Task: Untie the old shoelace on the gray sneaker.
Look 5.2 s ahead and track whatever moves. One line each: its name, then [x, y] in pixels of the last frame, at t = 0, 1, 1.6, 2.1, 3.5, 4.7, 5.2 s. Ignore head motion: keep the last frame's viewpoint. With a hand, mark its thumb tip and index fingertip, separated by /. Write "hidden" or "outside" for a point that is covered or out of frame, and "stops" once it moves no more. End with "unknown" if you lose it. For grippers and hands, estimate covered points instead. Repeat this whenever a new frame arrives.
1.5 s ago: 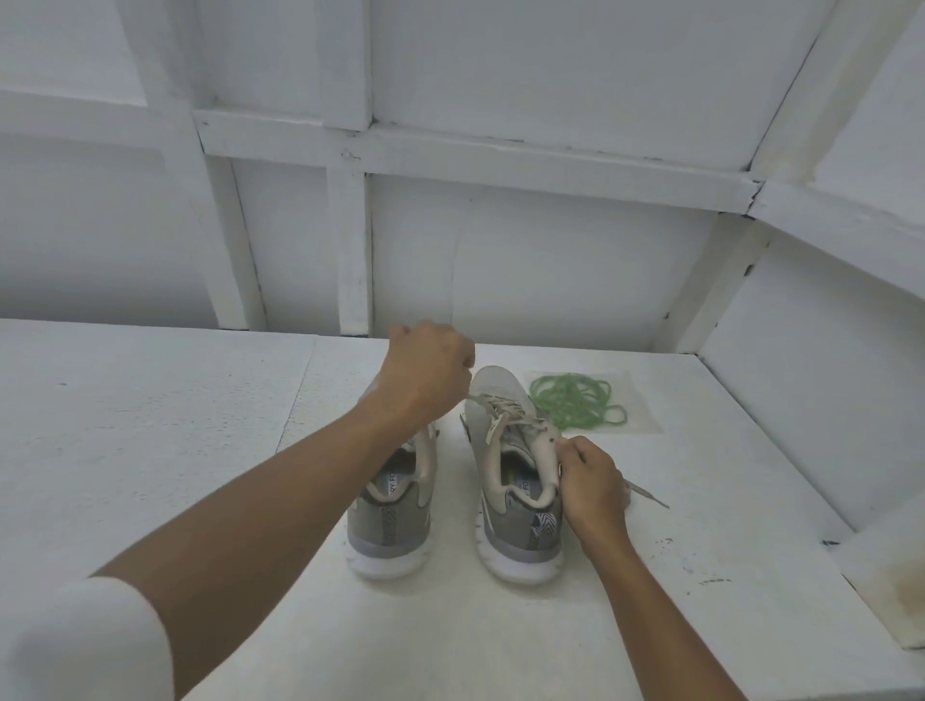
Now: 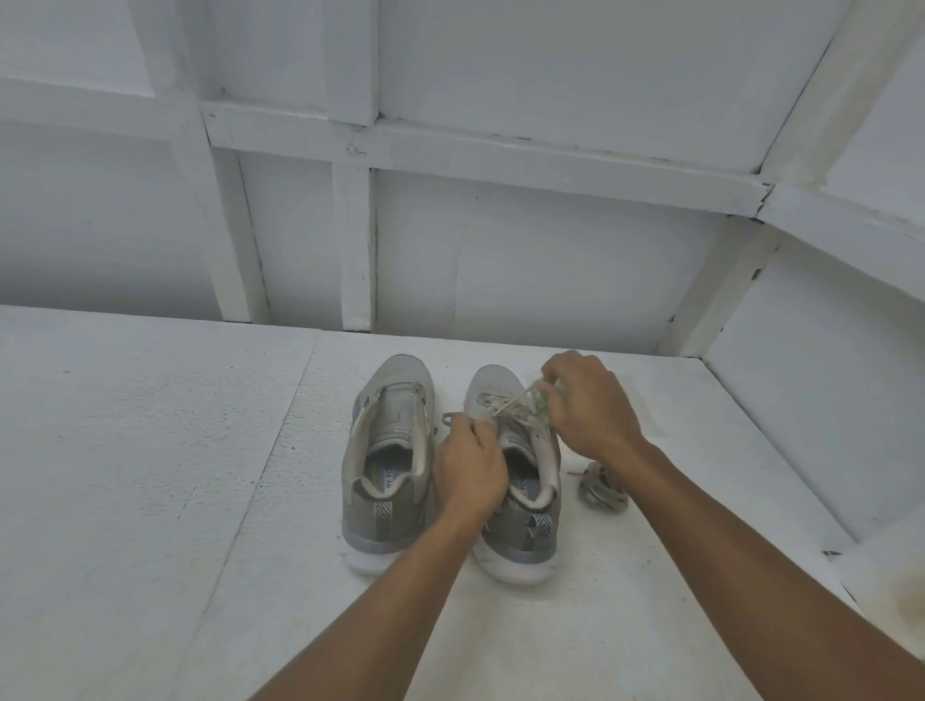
beige-gray shoelace: [512, 405] [509, 407] [530, 412] [527, 423] [504, 401] [501, 408] [515, 408]
left hand: [477, 416]/[481, 437] [478, 415]/[484, 406] [480, 412]/[486, 409] [516, 413]/[528, 412] [453, 330]/[459, 323] [453, 422]/[465, 413] [503, 408]/[500, 398]
right hand: [546, 382]/[547, 382] [527, 387]/[525, 388] [619, 338]/[617, 343] [535, 420]/[536, 418] [553, 423]/[537, 426] [551, 422]/[542, 443] [531, 402]/[522, 390]

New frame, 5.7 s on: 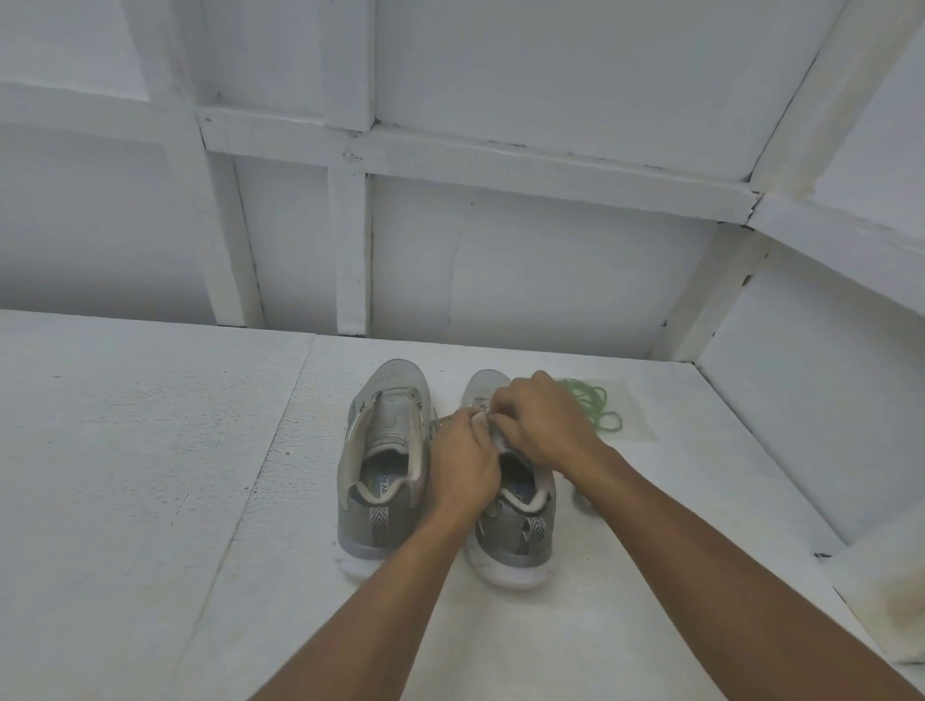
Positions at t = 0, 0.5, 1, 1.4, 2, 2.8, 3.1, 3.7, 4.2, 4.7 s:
beige-gray shoelace: [484, 408] [485, 411] [496, 408] [511, 404] [522, 416] [521, 418] [507, 413] [518, 421] [531, 427] [491, 405]
left hand: [473, 414]/[487, 418] [469, 416]/[480, 414] [468, 415]/[478, 415] [469, 414]/[478, 414] [469, 415]/[478, 413] [514, 415]/[517, 416] [480, 387]/[476, 398] [504, 397]/[499, 401] [528, 422]/[514, 419] [479, 353]/[459, 350]
right hand: [495, 404]/[495, 410] [491, 413]/[489, 410] [505, 409]/[499, 386] [554, 363]/[552, 372] [627, 330]/[620, 336] [529, 418]/[523, 411] [542, 423]/[526, 422] [542, 421]/[528, 418] [545, 420]/[532, 415] [544, 422]/[536, 416]

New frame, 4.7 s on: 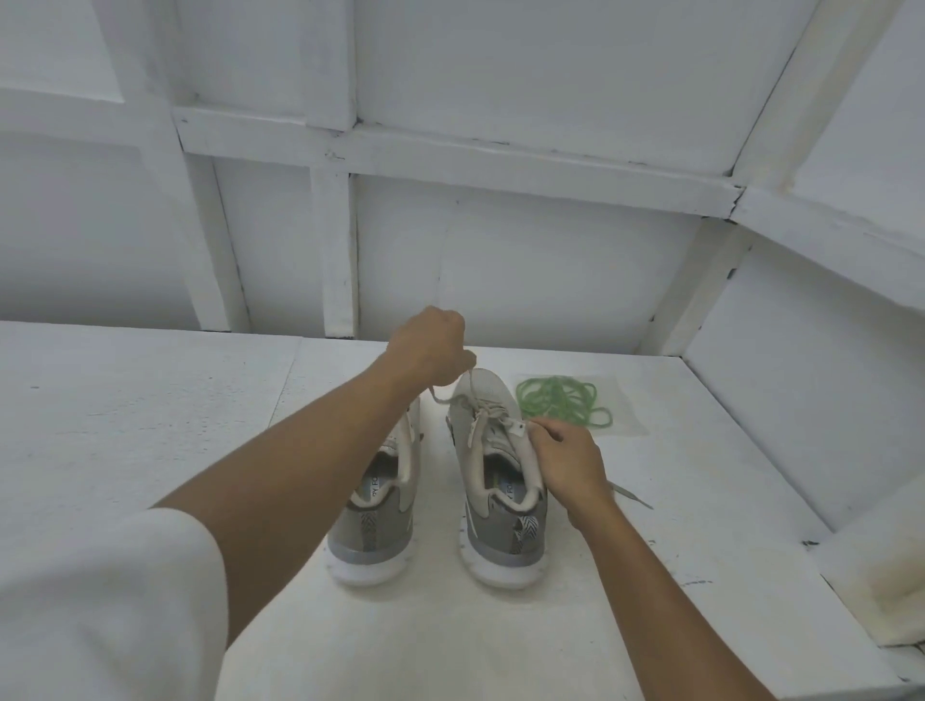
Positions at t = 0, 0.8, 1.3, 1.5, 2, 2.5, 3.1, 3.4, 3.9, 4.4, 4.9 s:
beige-gray shoelace: [480, 405] [476, 407] [501, 413] [488, 406] [480, 406] [476, 407] [483, 407] [496, 407] [499, 404] [505, 410] [512, 414]
left hand: [467, 353]/[447, 349] [448, 375]/[448, 369] [487, 405]/[480, 405] [473, 404]/[475, 402] [460, 411]/[467, 408] [458, 410]/[467, 405] [458, 412]/[467, 407] [456, 412]/[466, 404] [456, 411]/[465, 404] [458, 412]/[469, 407] [494, 402]/[502, 408]
right hand: [534, 420]/[525, 414] [534, 422]/[524, 416] [517, 410]/[508, 405] [500, 401]/[489, 398] [500, 391]/[500, 393] [485, 399]/[489, 401] [496, 394]/[500, 400] [528, 375]/[526, 346] [538, 358]/[538, 366] [568, 375]/[566, 379] [517, 412]/[506, 405]

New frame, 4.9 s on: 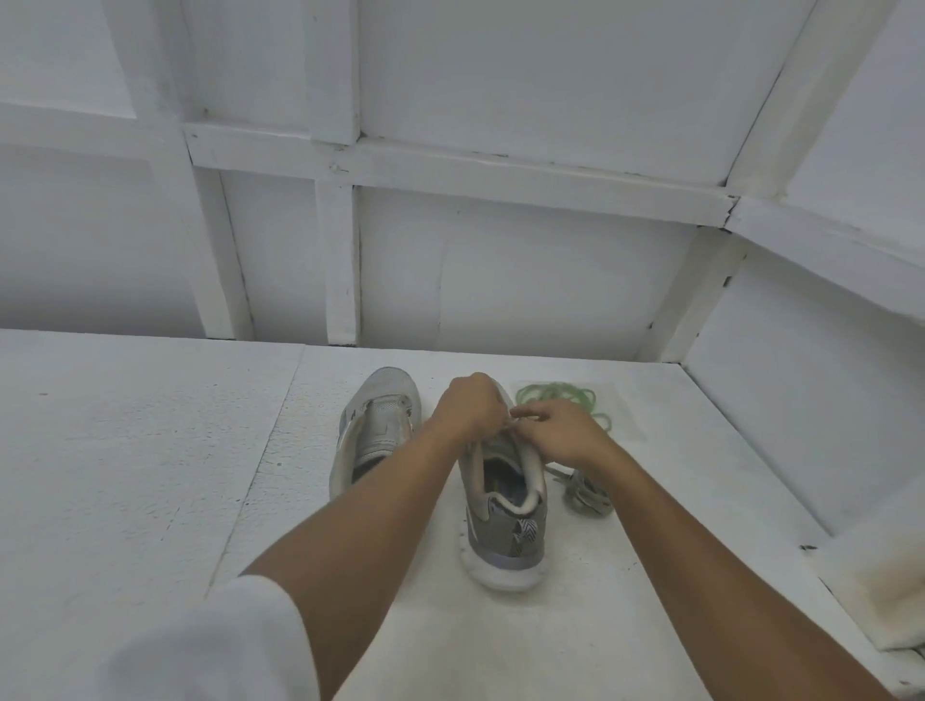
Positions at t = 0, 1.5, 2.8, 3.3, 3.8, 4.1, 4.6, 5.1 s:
beige-gray shoelace: [512, 419] [483, 409] [480, 411] [504, 416] [476, 408] stops
left hand: [494, 408]/[502, 414] [461, 342]/[450, 318] [447, 403]/[433, 405] [495, 417]/[479, 412] [462, 407]/[474, 418] [456, 413]/[472, 427] stops
right hand: [517, 417]/[506, 411] [532, 432]/[512, 421] [532, 432]/[514, 422] [528, 426]/[511, 422] [492, 412]/[479, 414] [489, 404]/[488, 410] [486, 411]/[485, 412] [487, 414]/[482, 411]

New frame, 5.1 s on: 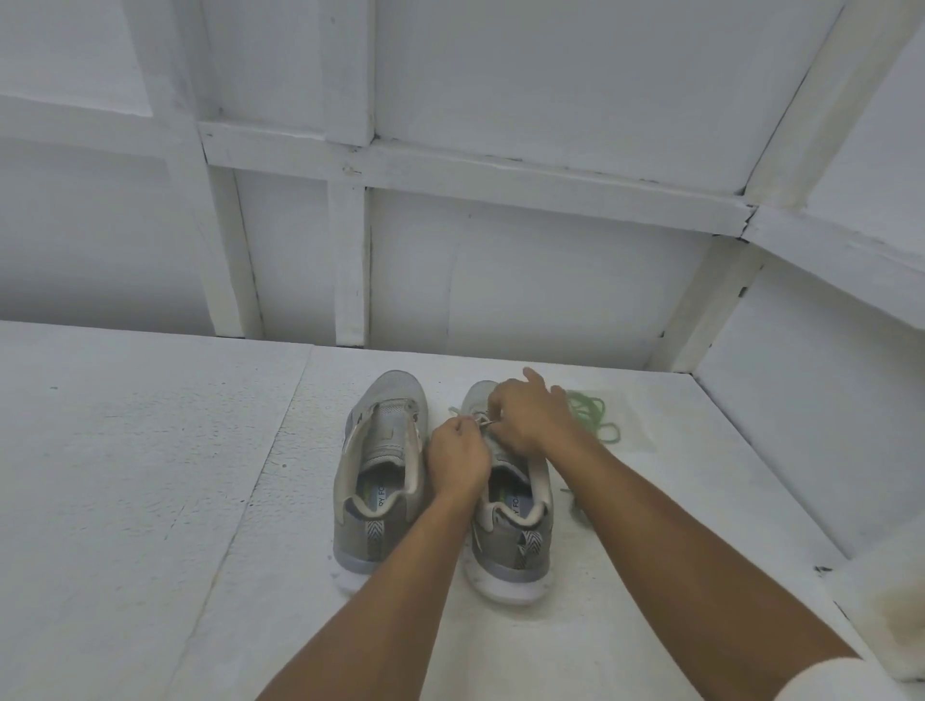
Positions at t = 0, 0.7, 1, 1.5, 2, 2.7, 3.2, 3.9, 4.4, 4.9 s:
beige-gray shoelace: [483, 419] [486, 417] [510, 409] [545, 423] [533, 429] [518, 424] [497, 415] [485, 410] [518, 425] [484, 407]
left hand: [464, 423]/[480, 439] [464, 426]/[485, 441] [460, 423]/[475, 425] [458, 425]/[480, 431] [470, 416]/[480, 428] [512, 427]/[506, 422] [467, 378]/[459, 389] [435, 340]/[432, 341] [516, 430]/[501, 426] [418, 323]/[416, 312]
right hand: [494, 421]/[489, 418] [493, 411]/[498, 415] [567, 368]/[557, 375] [623, 323]/[616, 332] [553, 420]/[563, 420] [542, 430]/[521, 417] stops

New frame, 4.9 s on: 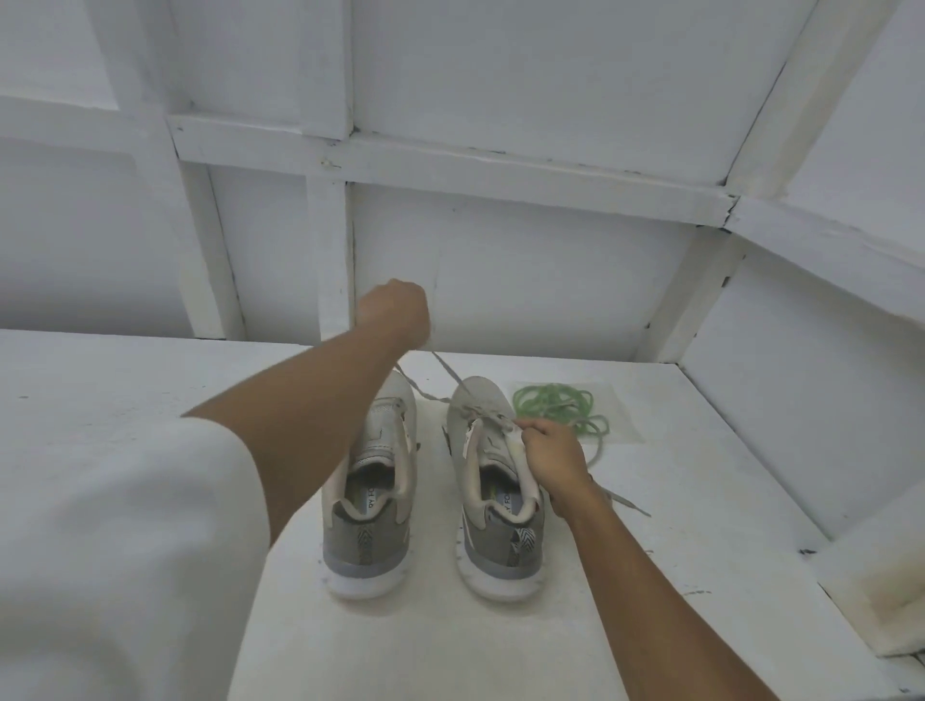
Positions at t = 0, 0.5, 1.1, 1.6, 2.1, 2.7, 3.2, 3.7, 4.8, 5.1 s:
beige-gray shoelace: [473, 403] [506, 423] [471, 411] [495, 415] [471, 410] [496, 413] [500, 406] [500, 406] [498, 402] [512, 400]
left hand: [404, 320]/[402, 309] [493, 413]/[482, 413] [424, 384]/[421, 382] [494, 414]/[467, 421] [454, 416]/[459, 414] [450, 413]/[457, 427] [451, 415]/[457, 420] [447, 419]/[456, 432] stops
right hand: [532, 430]/[512, 419] [533, 429]/[513, 418] [530, 432]/[510, 422] [525, 424]/[505, 421] [480, 412]/[470, 412] [513, 396]/[518, 379] [550, 356]/[546, 343] [541, 354]/[534, 341] [523, 372]/[513, 372] [561, 350]/[550, 349]

